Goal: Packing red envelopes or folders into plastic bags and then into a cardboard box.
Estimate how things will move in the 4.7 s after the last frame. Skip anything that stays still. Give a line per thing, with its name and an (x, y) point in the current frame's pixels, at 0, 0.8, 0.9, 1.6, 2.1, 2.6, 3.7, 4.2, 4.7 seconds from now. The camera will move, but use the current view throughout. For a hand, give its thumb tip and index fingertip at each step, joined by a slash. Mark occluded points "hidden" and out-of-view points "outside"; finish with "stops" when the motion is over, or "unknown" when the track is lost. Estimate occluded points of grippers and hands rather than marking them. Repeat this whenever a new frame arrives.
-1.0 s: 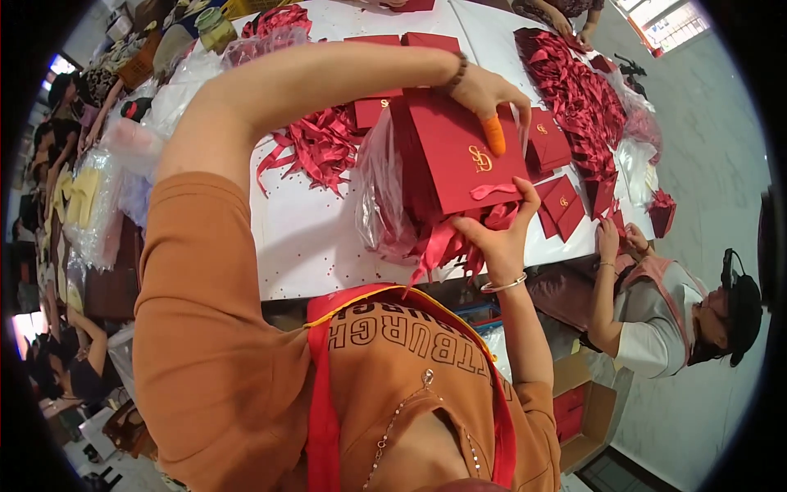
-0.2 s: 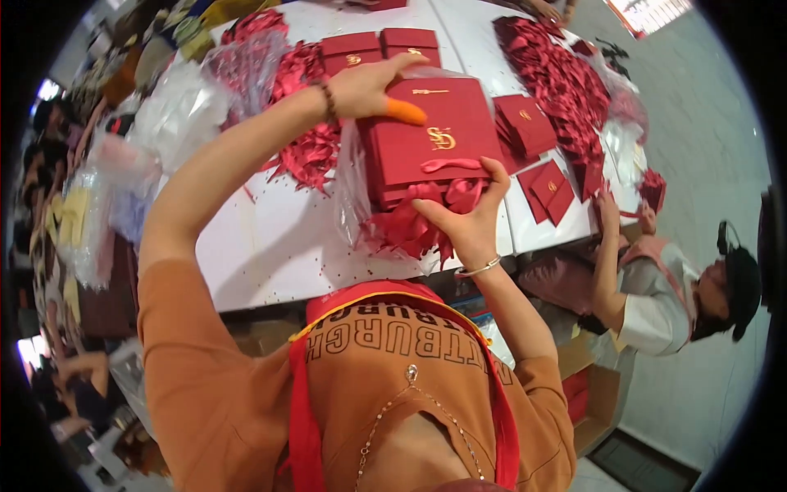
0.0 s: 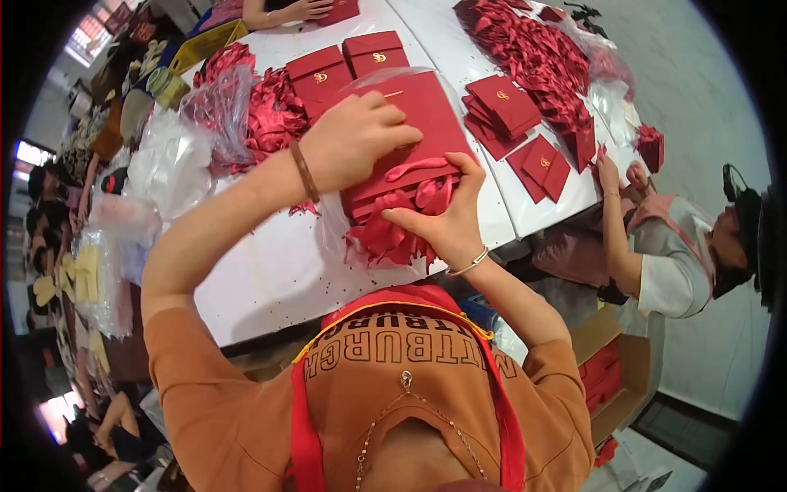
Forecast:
stack of red folders with ribbon handles: (403, 148) (403, 162) (401, 163) (401, 160) (400, 160) (393, 170) (384, 163) (378, 169) (363, 175)
clear plastic bag: (381, 154) (417, 159) (413, 162) (446, 140) (449, 158) (455, 195) (439, 148) (409, 159) (387, 160)
left hand: (393, 156)/(417, 133) (397, 146)/(409, 124) (392, 144)/(407, 123) (391, 150)/(410, 132) (401, 150)/(414, 132) (396, 161)/(414, 124) (400, 163)/(415, 141) (402, 164)/(415, 141) (360, 118)/(377, 120)
right hand: (391, 214)/(452, 155) (453, 184)/(453, 171) (445, 190)/(444, 180) (483, 123)/(474, 132) (473, 249)/(469, 236) (444, 312)/(417, 305) (484, 132)/(470, 95) (434, 159)/(426, 132) (411, 116)/(411, 149)

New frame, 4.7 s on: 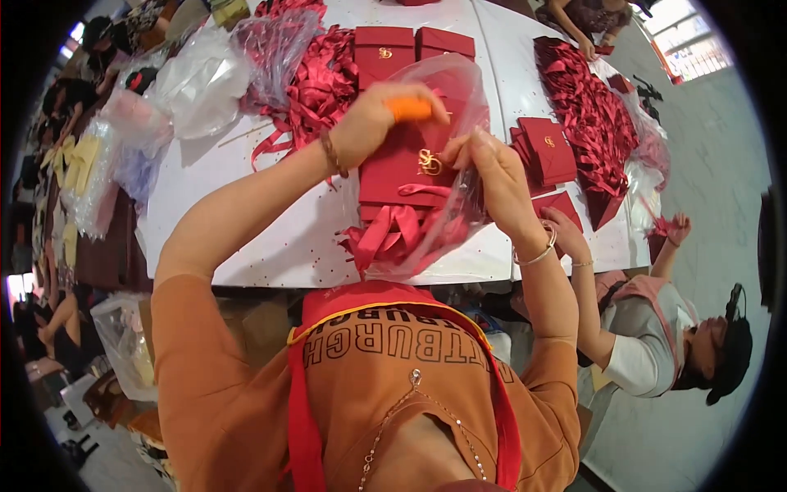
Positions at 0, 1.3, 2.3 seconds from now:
stack of red folders with ribbon handles: (408, 172) (376, 194) (405, 162)
clear plastic bag: (437, 166) (392, 198) (401, 165)
left hand: (429, 115)/(444, 124) (357, 125)/(364, 126) (343, 74)/(374, 63)
right hand: (478, 135)/(463, 165) (505, 137)/(501, 166) (441, 146)/(438, 146)

